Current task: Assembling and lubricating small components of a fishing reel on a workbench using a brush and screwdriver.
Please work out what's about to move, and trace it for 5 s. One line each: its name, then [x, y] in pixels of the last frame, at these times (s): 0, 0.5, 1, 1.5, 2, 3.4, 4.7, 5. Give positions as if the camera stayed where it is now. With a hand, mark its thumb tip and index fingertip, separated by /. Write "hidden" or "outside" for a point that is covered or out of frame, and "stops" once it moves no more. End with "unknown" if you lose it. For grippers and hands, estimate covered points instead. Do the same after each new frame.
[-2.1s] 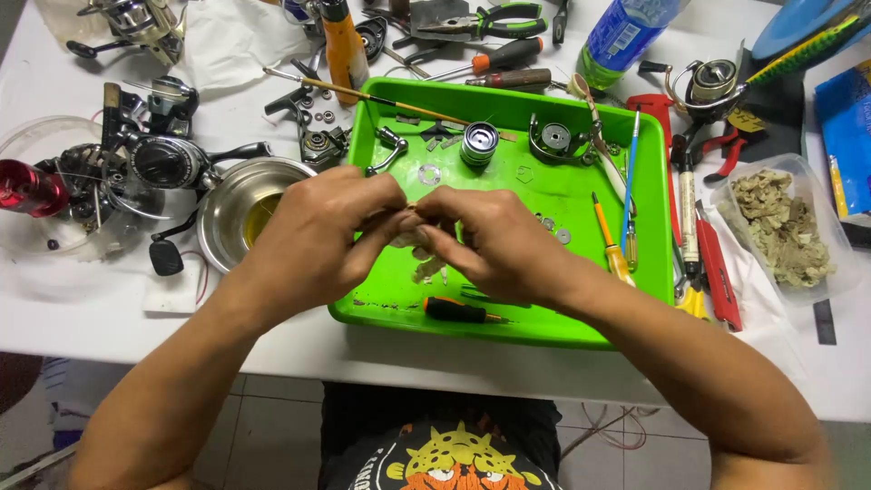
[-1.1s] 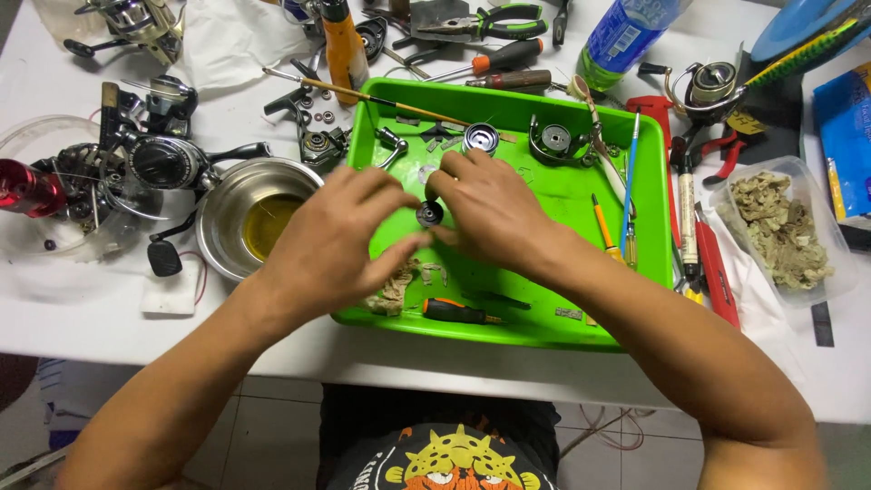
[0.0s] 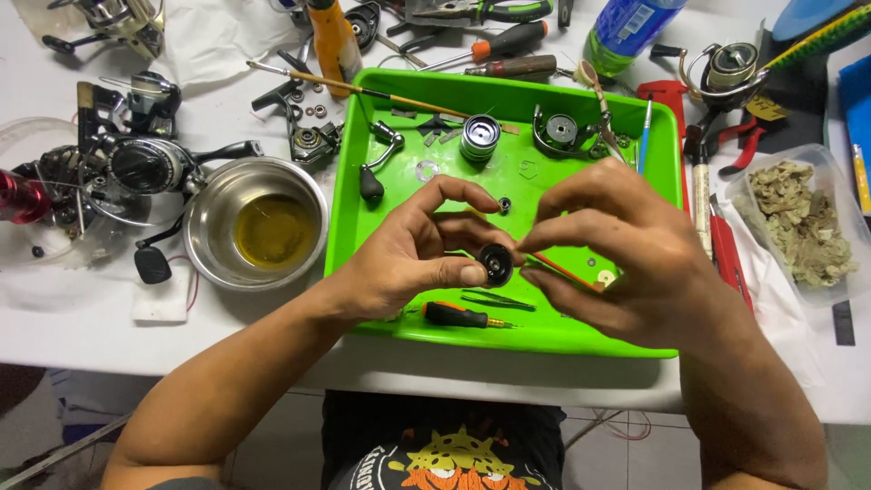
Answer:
round black reel knob: [495, 264] [468, 215] [464, 224] [463, 233] [463, 233] [465, 235] [464, 227] [463, 226]
black tweezers: [498, 299] [490, 300] [558, 225] [532, 240] [534, 216] [517, 244] [508, 230] [514, 221]
left hand: [481, 275]/[488, 214] [456, 225]/[454, 195] [460, 250]/[446, 201] [466, 267]/[451, 205] [461, 264]/[451, 197] [470, 270]/[452, 199] [469, 260]/[450, 192] [464, 259]/[448, 193]
right hand: [523, 269]/[528, 240] [496, 314]/[512, 288] [551, 242]/[554, 217] [525, 257]/[529, 234] [558, 216]/[530, 198] [513, 259]/[512, 237] [519, 234]/[508, 233] [531, 217]/[520, 223]

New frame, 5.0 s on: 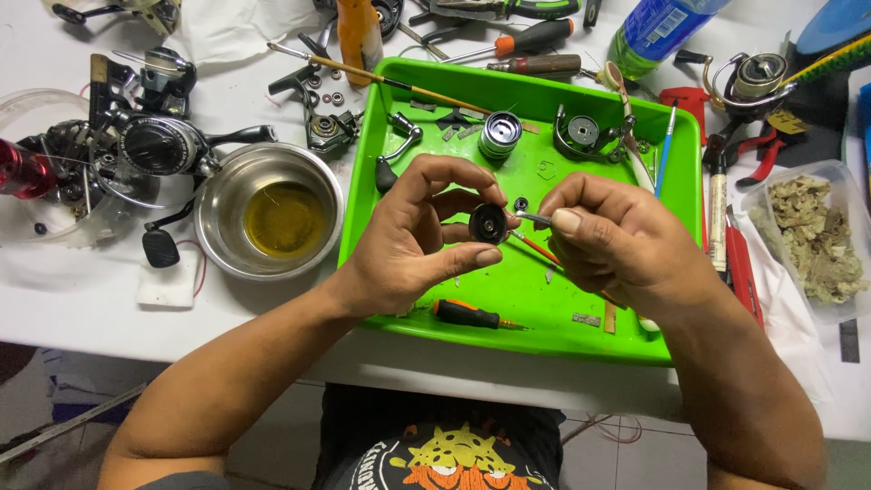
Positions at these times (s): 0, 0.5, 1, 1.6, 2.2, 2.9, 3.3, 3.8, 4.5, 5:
round black reel knob: [489, 223] [487, 222] [488, 224] [486, 218] [472, 183] [483, 212] [461, 176] [461, 169] [466, 171] [485, 205]
red-handled paintbrush: [555, 261] [555, 261] [555, 261] [555, 261] [555, 261] [560, 254] [586, 237] [591, 192] [598, 187] [723, 223]
black tweezers: [551, 222] [541, 230] [542, 234] [571, 229] [500, 284] [508, 294] stops
left hand: [493, 258]/[481, 189] [491, 252]/[478, 184] [493, 256]/[479, 184] [489, 247]/[478, 179] [463, 204]/[447, 169] [476, 239]/[464, 192] [449, 192]/[455, 153] [446, 182]/[457, 140] [453, 177]/[460, 150] [471, 197]/[490, 181]
right hand: [562, 218]/[548, 224] [547, 233]/[534, 234] [538, 240]/[529, 237] [557, 235]/[550, 225] [497, 295]/[518, 280] [552, 255]/[567, 252] [567, 223]/[544, 220] [543, 202]/[523, 200] [544, 198]/[535, 193] [626, 207]/[599, 193]

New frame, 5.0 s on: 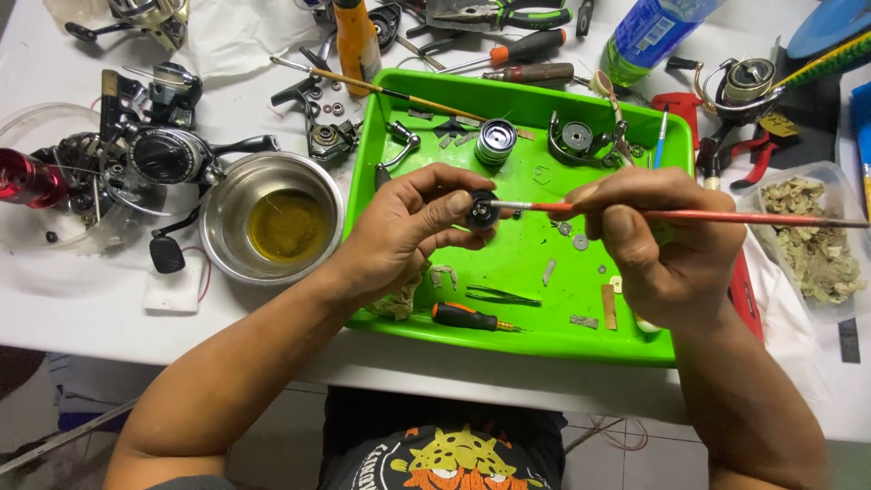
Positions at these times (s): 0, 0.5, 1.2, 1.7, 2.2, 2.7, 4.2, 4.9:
round black reel knob: [480, 210] [483, 217] [487, 222] [487, 222] [486, 224] stops
red-handled paintbrush: [674, 215] [658, 239] [676, 209] [672, 226] [671, 242] [667, 251] [667, 258] [662, 270]
left hand: [466, 202]/[485, 187] [470, 211]/[488, 197] [474, 222]/[485, 199] [474, 219]/[483, 203] [474, 217]/[485, 204] [473, 216]/[485, 205] [476, 220]/[491, 213] [475, 217]/[488, 211]
right hand: [614, 209]/[588, 196] [594, 226]/[573, 219] [617, 201]/[605, 206] [596, 218]/[589, 214] [599, 232]/[583, 223] [595, 235]/[575, 228] [596, 238]/[566, 238] [592, 245]/[563, 243]

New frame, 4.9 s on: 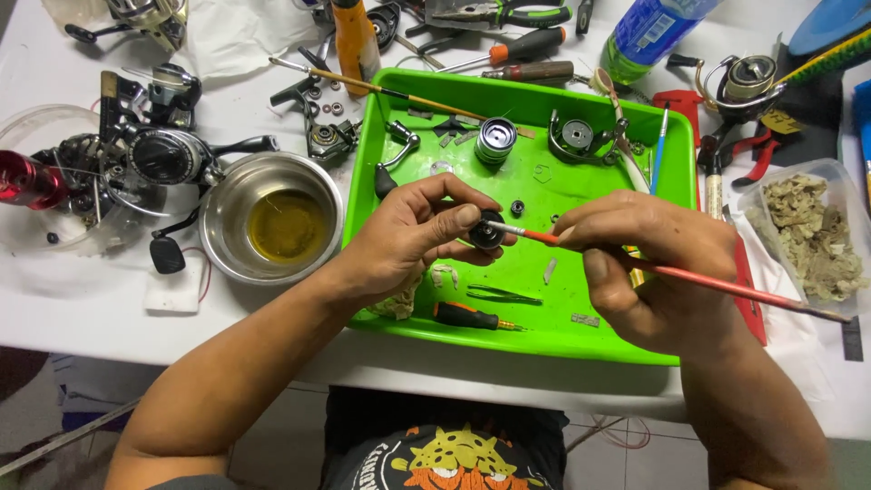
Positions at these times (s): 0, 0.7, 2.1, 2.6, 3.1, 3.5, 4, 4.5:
round black reel knob: [486, 229] [486, 228] [485, 231] [457, 186] [450, 176] [455, 178] [458, 181] [462, 185]
red-handled paintbrush: [664, 269] [665, 285] [673, 276] [622, 205] [554, 229] [540, 263] [527, 290] [527, 290]
left hand: [475, 216]/[489, 210] [473, 212]/[489, 208] [476, 209]/[497, 213] [437, 173]/[456, 168] [425, 172]/[444, 152] [433, 177]/[452, 155] [437, 184]/[455, 161] [439, 192]/[458, 161]
right hand: [593, 244]/[564, 242] [592, 255]/[567, 258] [592, 250]/[570, 245] [619, 202]/[574, 170] [557, 250]/[545, 224] [535, 274]/[535, 250] [534, 248]/[549, 226] [516, 221]/[522, 195]

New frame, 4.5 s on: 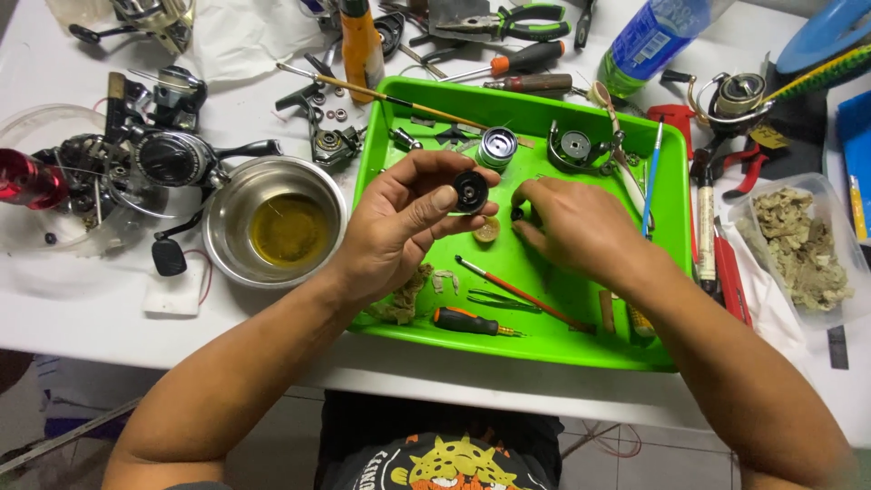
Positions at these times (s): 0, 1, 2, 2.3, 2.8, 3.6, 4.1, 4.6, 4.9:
round black reel knob: [468, 192] [490, 221] [497, 222] [495, 228] [475, 207] [466, 195] [455, 186] [461, 189] [464, 191]
red-handled paintbrush: [524, 294] [524, 294] [524, 294] [524, 294] [523, 293] [594, 243] [587, 185] [556, 201] [560, 193]
small black bushing: [519, 214] [544, 214] [514, 221] [512, 229] hidden hidden hidden hidden hidden
left hand: [447, 198]/[464, 168] [475, 220]/[484, 199] [483, 234]/[488, 212] [489, 243]/[491, 218] [473, 208]/[474, 182] [460, 202]/[459, 174] [451, 192]/[447, 158] [457, 193]/[445, 165] [460, 191]/[452, 162]
right hand: [516, 227]/[521, 203] [516, 235]/[535, 203] [500, 238]/[506, 224] [493, 238]/[510, 221] [525, 285]/[528, 269] [570, 222]/[544, 220] [543, 200]/[526, 200] [528, 222]/[510, 216] [525, 206]/[513, 201]

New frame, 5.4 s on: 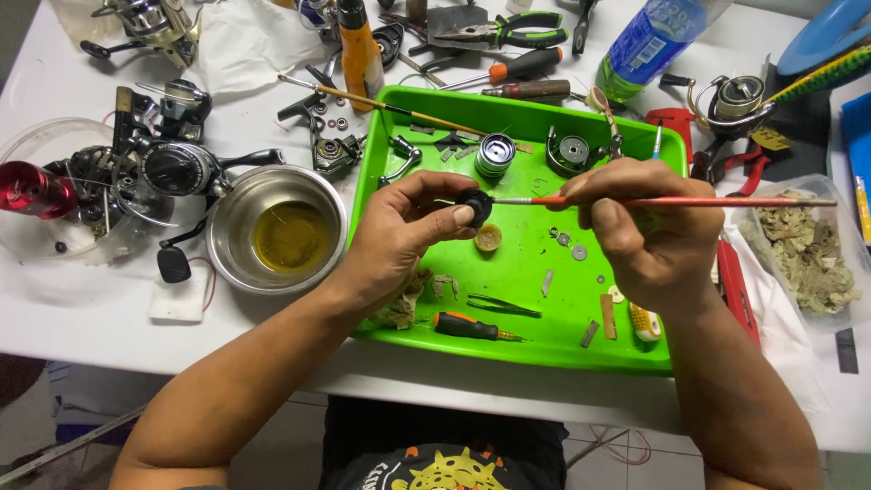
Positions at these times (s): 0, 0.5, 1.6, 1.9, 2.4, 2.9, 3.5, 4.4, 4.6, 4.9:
round black reel knob: [474, 207] [476, 212] [480, 225] [469, 212] [463, 209] [465, 209] [477, 236] [480, 241] [480, 240] [477, 229]
red-handled paintbrush: [660, 201] [641, 214] [635, 227] [606, 259] [588, 268] [599, 268] [628, 243] [604, 236] [616, 229] [620, 231]
left hand: [468, 215]/[472, 188] [472, 221]/[473, 191] [480, 237]/[487, 207] [468, 218]/[476, 192] [462, 211]/[455, 194] [462, 213]/[460, 193] [485, 248]/[476, 201] [484, 256]/[483, 202] [484, 255]/[478, 199] [480, 243]/[467, 190]
right hand: [597, 198]/[578, 192] [572, 216]/[558, 209] [570, 223]/[549, 221] [544, 236]/[534, 239] [528, 247]/[516, 242] [533, 246]/[523, 247] [566, 231]/[550, 230] [539, 237]/[526, 232] [554, 228]/[545, 222] [557, 230]/[549, 223]

